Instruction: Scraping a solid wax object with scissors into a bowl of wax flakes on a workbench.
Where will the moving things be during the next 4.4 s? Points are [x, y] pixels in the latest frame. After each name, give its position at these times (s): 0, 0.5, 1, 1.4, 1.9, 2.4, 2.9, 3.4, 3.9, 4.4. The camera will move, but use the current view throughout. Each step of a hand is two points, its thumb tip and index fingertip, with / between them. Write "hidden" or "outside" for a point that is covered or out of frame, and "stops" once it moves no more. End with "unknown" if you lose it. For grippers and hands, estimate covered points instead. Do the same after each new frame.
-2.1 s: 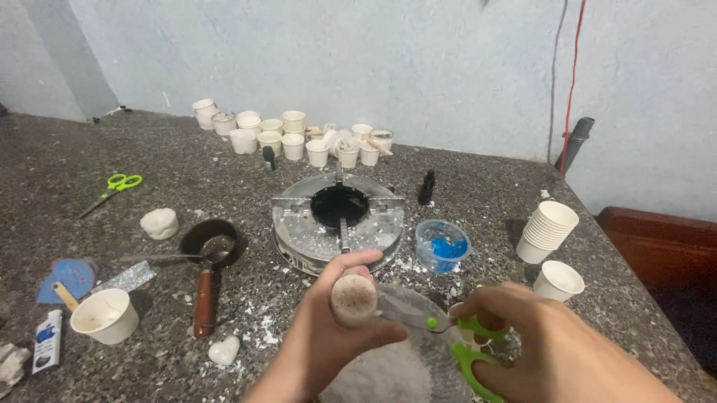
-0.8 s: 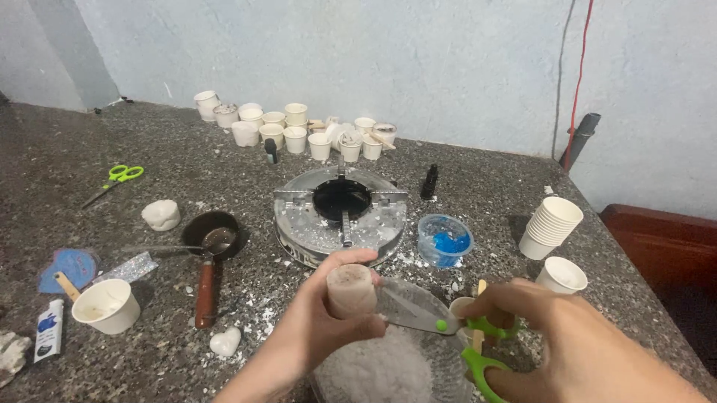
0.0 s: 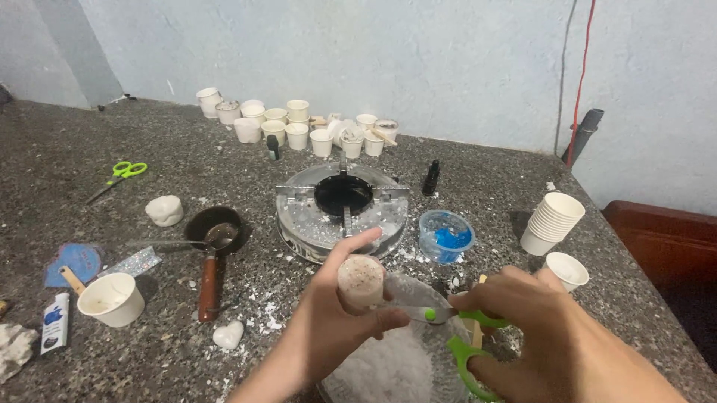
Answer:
white cylindrical wax piece: [361, 282] [354, 290] [355, 287] [354, 284] [357, 285] [359, 286] [348, 291] [351, 288] stops
left hand: [409, 317]/[381, 231] [408, 318]/[392, 254] [409, 321]/[392, 258] [405, 330]/[386, 244] [403, 331]/[385, 239] [411, 335]/[386, 248] [407, 326]/[381, 284] [405, 320]/[382, 285] [405, 316]/[379, 286] [414, 324]/[385, 287]
right hand: [485, 357]/[446, 310] [467, 346]/[445, 317] [475, 343]/[448, 314] [480, 361]/[446, 310] [477, 356]/[441, 307] [472, 358]/[441, 311] [474, 345]/[441, 310] [469, 346]/[445, 326] [469, 342]/[434, 323] [458, 361]/[430, 340]

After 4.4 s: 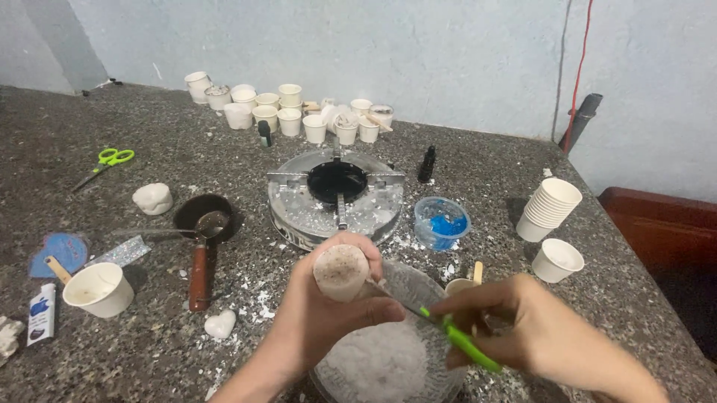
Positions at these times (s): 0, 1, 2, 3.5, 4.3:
white cylindrical wax piece: [341, 272] [342, 280] [342, 268] [360, 269] [354, 279]
green-handled scissors: [443, 324] [440, 319] [447, 327] [436, 334] [436, 339]
left hand: [407, 311]/[378, 274] [396, 308]/[370, 277] [400, 306]/[371, 260] [390, 287]/[371, 228] [396, 318]/[378, 264]
right hand: [453, 347]/[424, 326] [474, 338]/[428, 304] [458, 360]/[425, 337] [452, 369]/[426, 323] [438, 378]/[420, 337]

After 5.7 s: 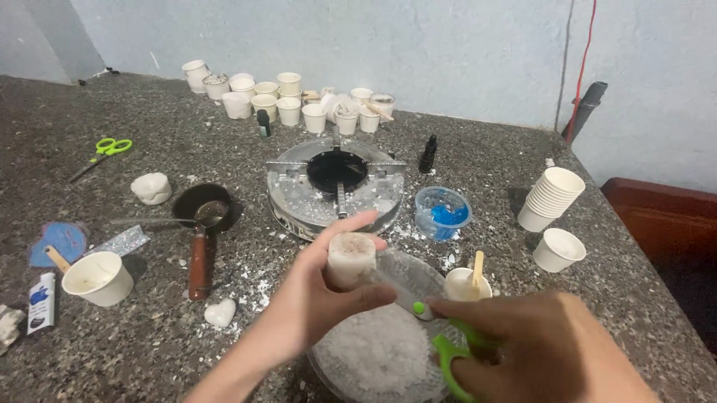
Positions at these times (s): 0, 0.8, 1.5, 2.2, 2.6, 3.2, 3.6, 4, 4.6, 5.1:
white cylindrical wax piece: [352, 260] [342, 263] [336, 254] [351, 269] [344, 265] [333, 250] [330, 240] [353, 249] [357, 258] [345, 246]
green-handled scissors: [438, 324] [427, 331] [428, 309] [440, 336] [422, 335] [415, 316] [413, 304] [424, 314] [414, 334] [405, 325]
left hand: [394, 294]/[379, 215] [385, 292]/[359, 254] [377, 277]/[353, 238] [384, 300]/[392, 248] [395, 310]/[370, 254] [379, 279]/[360, 236] [364, 256]/[351, 212] [342, 231]/[366, 211] [358, 244]/[382, 244] [337, 232]/[362, 231]
right hand: [470, 364]/[425, 310] [416, 374]/[405, 320] [429, 336]/[403, 314] [476, 369]/[422, 320] [414, 374]/[401, 329] [414, 344]/[392, 317] [415, 323]/[381, 311] [413, 348]/[406, 313] [429, 368]/[408, 327] [395, 366]/[389, 322]

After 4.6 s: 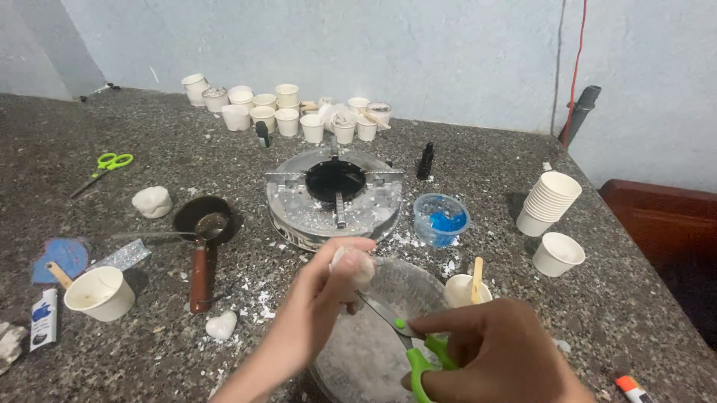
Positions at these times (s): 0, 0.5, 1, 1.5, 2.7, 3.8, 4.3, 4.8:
white cylindrical wax piece: [354, 268] [342, 256] [339, 256] [336, 249] [333, 253] [335, 235] stops
green-handled scissors: [413, 343] [404, 334] [402, 337] [404, 330] [398, 333] [418, 300] [419, 305] [421, 310]
left hand: [354, 255]/[379, 253] [333, 243]/[359, 241] [332, 241]/[360, 235] [327, 232]/[354, 219] [323, 232]/[353, 229] [305, 219]/[339, 199] [334, 245]/[340, 192] [322, 232]/[339, 201]
right hand: [429, 377]/[407, 335] [395, 376]/[388, 331] [394, 384]/[384, 337] [397, 370]/[383, 327] [384, 384]/[379, 330] [427, 301]/[391, 300] [425, 326]/[395, 311] [421, 337]/[398, 311]

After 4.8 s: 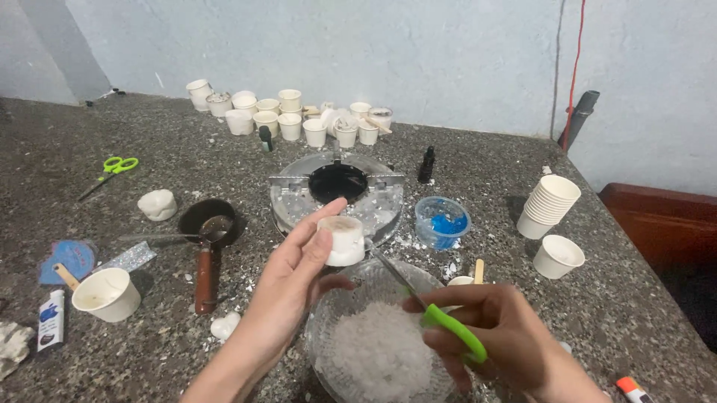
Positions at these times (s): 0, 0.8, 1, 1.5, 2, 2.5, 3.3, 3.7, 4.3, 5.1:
white cylindrical wax piece: [342, 241] [358, 259] [357, 258] [358, 265] [347, 252] [352, 271] [343, 266] [338, 265] [341, 273] [339, 275]
green-handled scissors: [425, 310] [432, 328] [443, 317] [427, 335] [426, 315] [447, 284] [429, 307] [425, 328] [422, 336] [429, 336]
left hand: [328, 234]/[343, 203] [366, 255]/[368, 222] [351, 245]/[357, 220] [385, 284]/[377, 227] [364, 258]/[363, 221] [346, 243]/[377, 246] [335, 238]/[365, 243] [341, 246]/[359, 241] [385, 287]/[370, 263] [394, 302]/[358, 267]
right hand: [425, 336]/[402, 312] [426, 362]/[413, 328] [443, 344]/[422, 313] [421, 372]/[415, 330] [417, 346]/[408, 311] [442, 311]/[435, 277] [436, 335]/[421, 300] [432, 376]/[419, 323] [430, 377]/[415, 328] unknown

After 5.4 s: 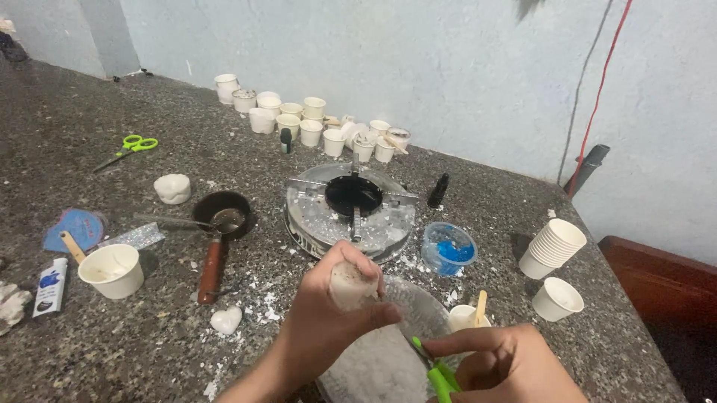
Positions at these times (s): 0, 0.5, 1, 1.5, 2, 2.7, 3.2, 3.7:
white cylindrical wax piece: [353, 287] [360, 293] [355, 282] [362, 282] [364, 281] [369, 303] [359, 298] [353, 289]
green-handled scissors: [430, 360] [440, 368] [441, 363] [439, 353] [439, 356] [445, 373] [446, 368] [443, 362]
left hand: [401, 314]/[372, 282] [405, 326]/[377, 298] [391, 291]/[381, 274] [354, 248]/[379, 251] [388, 287]/[392, 275] [405, 349]/[405, 280] [398, 337]/[395, 277] [392, 323]/[388, 255]
right hand: [442, 397]/[418, 360] outside/[439, 356] outside/[439, 352] [448, 402]/[435, 341] [448, 397]/[431, 336] outside/[443, 354] outside/[441, 353] outside/[433, 350]

